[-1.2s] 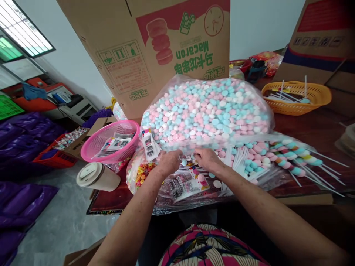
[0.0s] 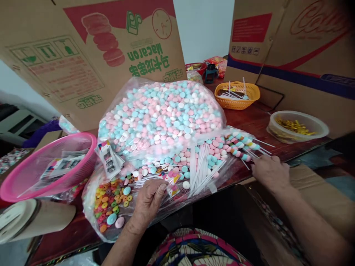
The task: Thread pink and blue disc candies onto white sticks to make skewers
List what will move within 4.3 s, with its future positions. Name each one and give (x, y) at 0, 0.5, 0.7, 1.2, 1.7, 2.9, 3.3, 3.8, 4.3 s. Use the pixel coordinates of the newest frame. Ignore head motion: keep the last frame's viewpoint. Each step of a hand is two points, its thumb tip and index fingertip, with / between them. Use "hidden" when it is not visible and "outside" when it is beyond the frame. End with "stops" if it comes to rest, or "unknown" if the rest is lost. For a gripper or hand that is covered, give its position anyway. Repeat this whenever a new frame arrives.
pink and blue candy skewer: (240, 154) (202, 173) (196, 186) (191, 193) (183, 203) (172, 197) (170, 203) (161, 200) (149, 227)
clear printed candy wrapper: (166, 185) (170, 189) (164, 193) (173, 197) (178, 205) (172, 197) (171, 203) (163, 200) (152, 228)
left hand: (163, 188)/(168, 186) (164, 193)/(169, 191) (160, 194)/(165, 194) (167, 194)/(170, 195) (191, 227)/(189, 211) (168, 214)/(173, 196) (176, 205)/(181, 210) (163, 203)/(167, 209) (158, 210)/(162, 216)
right hand: (251, 158)/(252, 166) (232, 180)/(220, 175) (230, 184)/(215, 183) (218, 188)/(207, 189) (200, 195)/(194, 195) (193, 197)/(179, 194) (182, 201)/(159, 193) (164, 204)/(170, 214) (159, 198)/(164, 209)

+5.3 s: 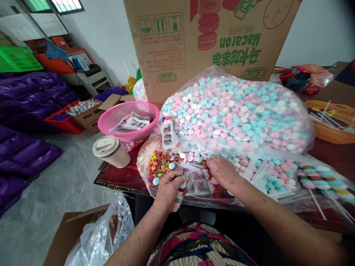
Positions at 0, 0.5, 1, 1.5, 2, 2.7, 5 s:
pink and blue candy skewer: (192, 199) (189, 197) (192, 203) (194, 205) (202, 190) (222, 166) hidden
clear printed candy wrapper: (192, 200) (188, 198) (192, 204) (193, 207) (201, 191) (219, 165) hidden
gold twist tie: hidden (192, 179) (194, 179) (202, 190) (207, 176) (229, 168) hidden
right hand: (216, 166)/(211, 168) (196, 182)/(188, 165) (200, 182)/(198, 158) (203, 195)/(204, 204) (214, 180)/(213, 190) (224, 174)/(221, 181) (326, 222)/(318, 220)

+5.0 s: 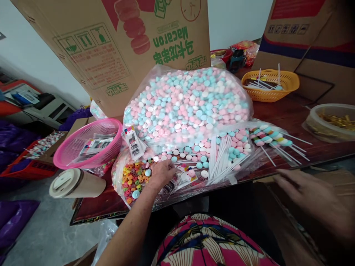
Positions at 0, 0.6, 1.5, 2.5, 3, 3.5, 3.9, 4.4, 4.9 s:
white, blue and yellow candy skewer: hidden hidden (271, 138) (212, 161) (211, 175) (204, 186) (195, 182) (192, 184) (192, 186)
clear printed candy wrapper: (180, 178) (181, 174) (190, 170) (183, 176) (190, 182) (197, 188) (188, 185) stops
left hand: (177, 169)/(173, 170) (186, 173)/(183, 174) (193, 169)/(196, 167) (172, 183)/(179, 176) (186, 183)/(189, 177) (214, 205)/(213, 183) (194, 204)/(191, 178) (194, 197)/(189, 185) (200, 197)/(190, 182)
right hand: (267, 175)/(264, 175) (187, 167)/(189, 171) (296, 142)/(294, 147) (237, 160)/(227, 161) (239, 162)/(223, 162) (220, 183)/(219, 190) (217, 178)/(212, 184) (212, 178)/(213, 184) (210, 183)/(211, 188)

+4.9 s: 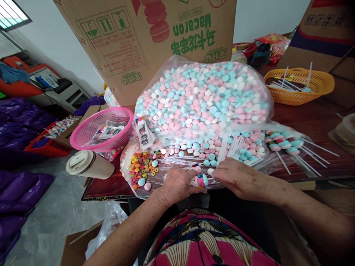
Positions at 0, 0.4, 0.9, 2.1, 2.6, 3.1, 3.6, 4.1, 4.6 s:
white, blue and yellow candy skewer: (198, 180) (200, 180) (203, 177) (204, 182) (199, 185) (193, 181) (190, 182) (180, 176) (174, 181)
clear printed candy wrapper: (195, 180) (197, 181) (200, 179) (203, 183) (198, 186) (192, 182) (190, 183) (180, 177) (174, 182)
left hand: (205, 192)/(196, 177) (203, 195)/(204, 176) (201, 193)/(200, 167) (219, 204)/(212, 169) (212, 195)/(212, 183) (196, 172)/(198, 177) (188, 169)/(190, 174) (183, 174)/(187, 180) unknown
right hand: (218, 180)/(217, 185) (220, 175)/(220, 179) (223, 175)/(226, 182) (214, 179)/(213, 183) (207, 180)/(194, 171) (201, 176)/(187, 162) (194, 170)/(201, 178) (184, 175)/(188, 176) (182, 182)/(186, 189)

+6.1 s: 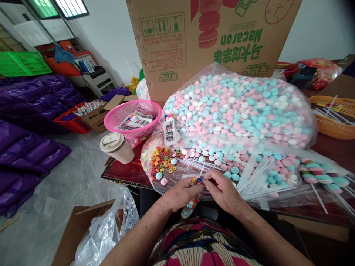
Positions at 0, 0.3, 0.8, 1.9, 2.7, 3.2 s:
white, blue and yellow candy skewer: (191, 201) (188, 195) (187, 191) (184, 203) (146, 204) (162, 198)
clear printed candy wrapper: (190, 202) (188, 197) (187, 192) (184, 204) (146, 205) (162, 201)
gold twist tie: (200, 183) (203, 181) (213, 185) hidden hidden hidden
left hand: (205, 181)/(206, 191) (203, 182)/(205, 186) (197, 186)/(198, 192) (200, 184)/(199, 188) (155, 187)/(153, 187) (168, 184)/(166, 183)
right hand: (204, 181)/(206, 187) (214, 176)/(214, 181) (215, 164)/(216, 171) (204, 190)/(193, 186) (197, 165)/(200, 172) (225, 168)/(225, 173)

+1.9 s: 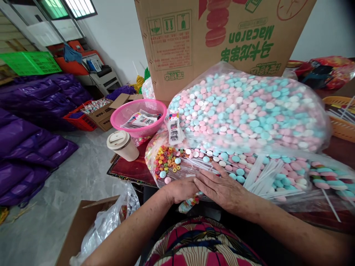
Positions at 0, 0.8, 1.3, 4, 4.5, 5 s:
white, blue and yellow candy skewer: (189, 202) (150, 201) (167, 196) hidden hidden (187, 198)
clear printed candy wrapper: (188, 204) (150, 202) (166, 199) hidden hidden (187, 200)
small bunch of gold twist ties: hidden hidden hidden outside outside (271, 170)
left hand: (205, 185)/(204, 189) (160, 185)/(158, 185) (173, 183)/(170, 182) unknown
right hand: (209, 191)/(198, 186) (202, 166)/(205, 172) (230, 170)/(230, 175) outside unknown

